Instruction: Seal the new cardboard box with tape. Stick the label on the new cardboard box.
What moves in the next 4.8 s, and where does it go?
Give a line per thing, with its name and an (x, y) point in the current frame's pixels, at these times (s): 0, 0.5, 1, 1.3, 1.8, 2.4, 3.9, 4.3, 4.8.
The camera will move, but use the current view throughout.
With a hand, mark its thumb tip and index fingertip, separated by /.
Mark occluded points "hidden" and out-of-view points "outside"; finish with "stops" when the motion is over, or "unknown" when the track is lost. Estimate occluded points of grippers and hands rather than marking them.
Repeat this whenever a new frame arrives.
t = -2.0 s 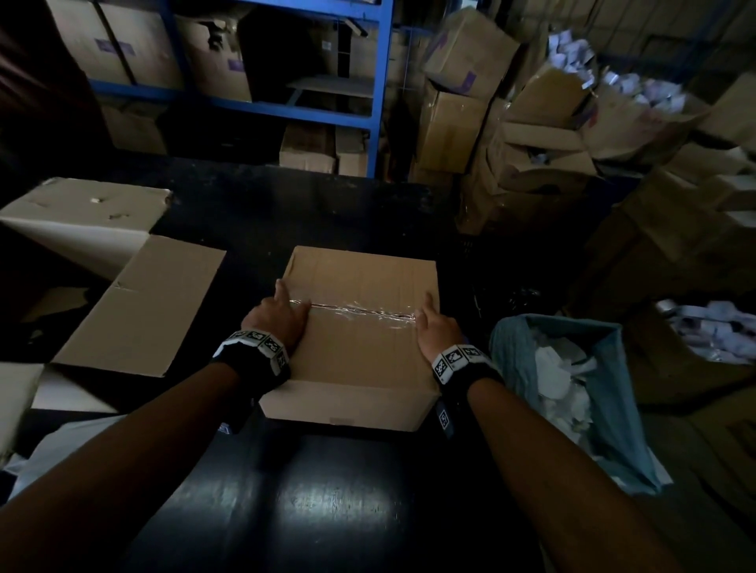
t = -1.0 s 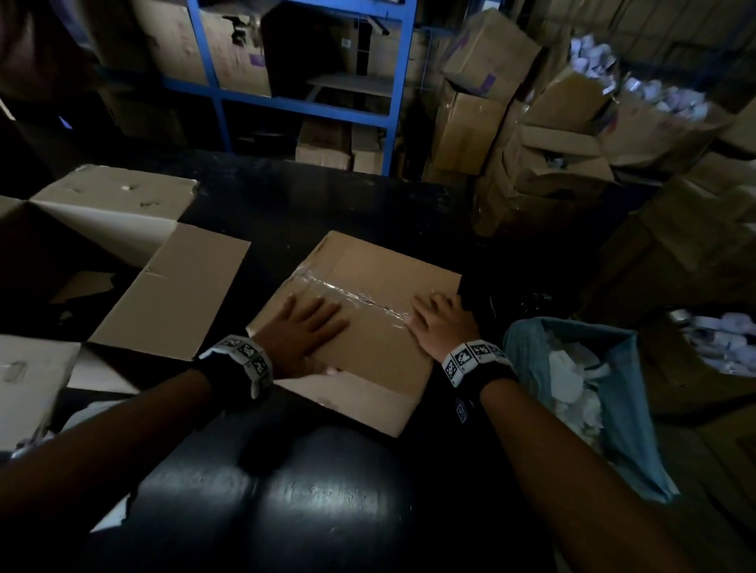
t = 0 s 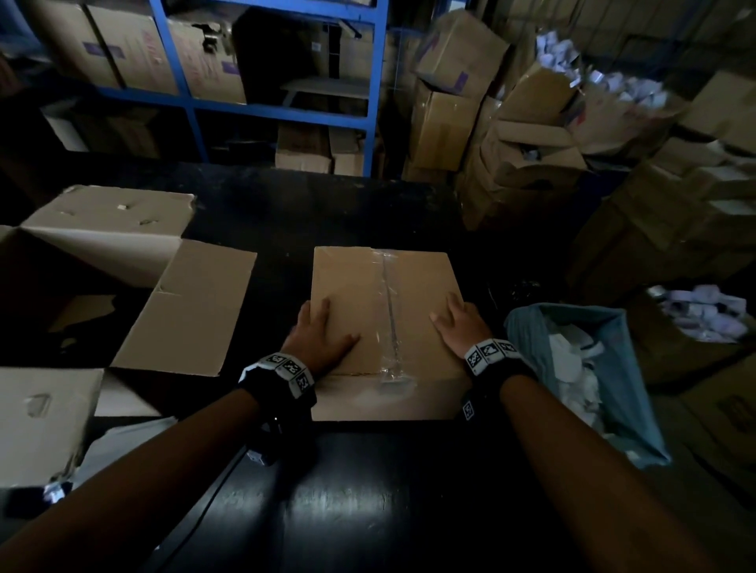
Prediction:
white barcode shipping label: (118, 451) (118, 451) (118, 451) (118, 451) (127, 496) (192, 473) (301, 268) (298, 264) (322, 299)
white label backing sheet: hidden hidden hidden hidden (109, 504) (175, 485) (292, 277) (286, 272) (310, 309)
left hand: (357, 334)/(325, 296) (309, 476)/(301, 445) outside outside outside outside (278, 278)/(261, 249) (275, 278)/(258, 250) (295, 289)/(307, 284)
right hand: (432, 314)/(449, 293) (424, 330)/(423, 313) (232, 429)/(224, 444) (144, 479)/(166, 486) (144, 493)/(164, 482) (206, 460)/(208, 462) (345, 296)/(337, 301) (334, 284)/(329, 291) (318, 289)/(315, 293)

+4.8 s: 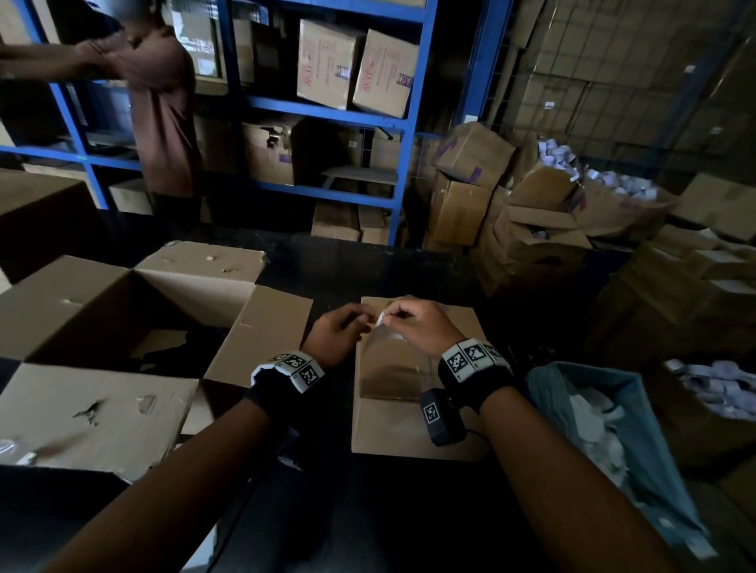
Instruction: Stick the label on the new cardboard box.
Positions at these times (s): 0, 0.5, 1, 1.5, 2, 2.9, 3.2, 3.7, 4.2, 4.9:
white barcode shipping label: (380, 328) (400, 308) (381, 314) (375, 315) (333, 329) (336, 384) (379, 348) (403, 295) (376, 306) (389, 342)
white label backing sheet: (380, 328) (400, 308) (405, 281) (395, 279) (426, 294) (383, 489) (391, 483) stops
left hand: (364, 317)/(372, 315) (366, 326)/(368, 330) (344, 318)/(347, 328) (334, 315)/(337, 323) (280, 343)/(282, 350) (314, 394)/(319, 402) (352, 377)/(358, 384) (391, 334)/(388, 331) (349, 300)/(353, 313) (367, 332)/(361, 329)
right hand: (382, 317)/(380, 320) (372, 327)/(369, 328) (409, 309)/(415, 307) (407, 308)/(408, 296) (478, 283)/(473, 285) (395, 476)/(392, 474) (404, 366)/(406, 376) (409, 292)/(401, 292) (403, 301)/(398, 299) (410, 339)/(409, 340)

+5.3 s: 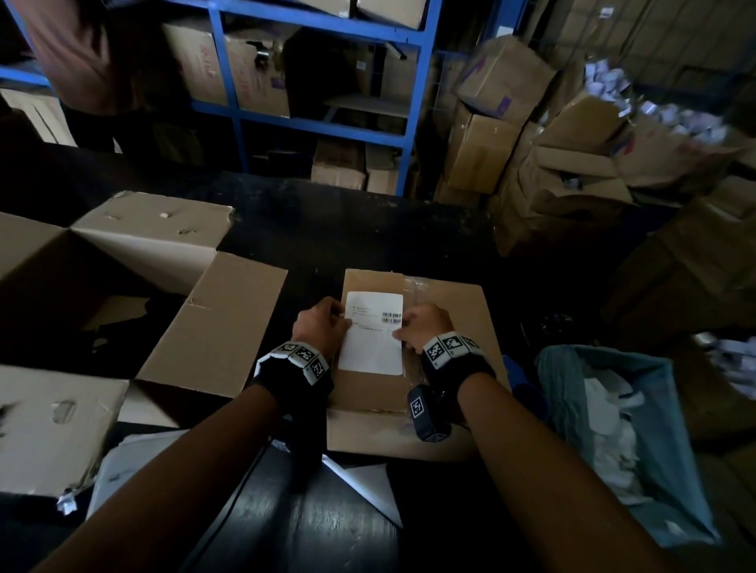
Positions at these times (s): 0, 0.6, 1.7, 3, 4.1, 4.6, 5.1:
left hand: (349, 318)/(343, 311) (364, 325)/(362, 314) (352, 345)/(347, 315) (345, 310)/(347, 290) (364, 365)/(358, 318) (371, 355)/(367, 302) (360, 352)/(361, 295)
right hand: (395, 335)/(396, 326) (391, 328)/(382, 300) (382, 338)/(372, 315) (358, 331)/(352, 308) (386, 359)/(385, 314) (389, 361)/(386, 312) (387, 346)/(388, 298)

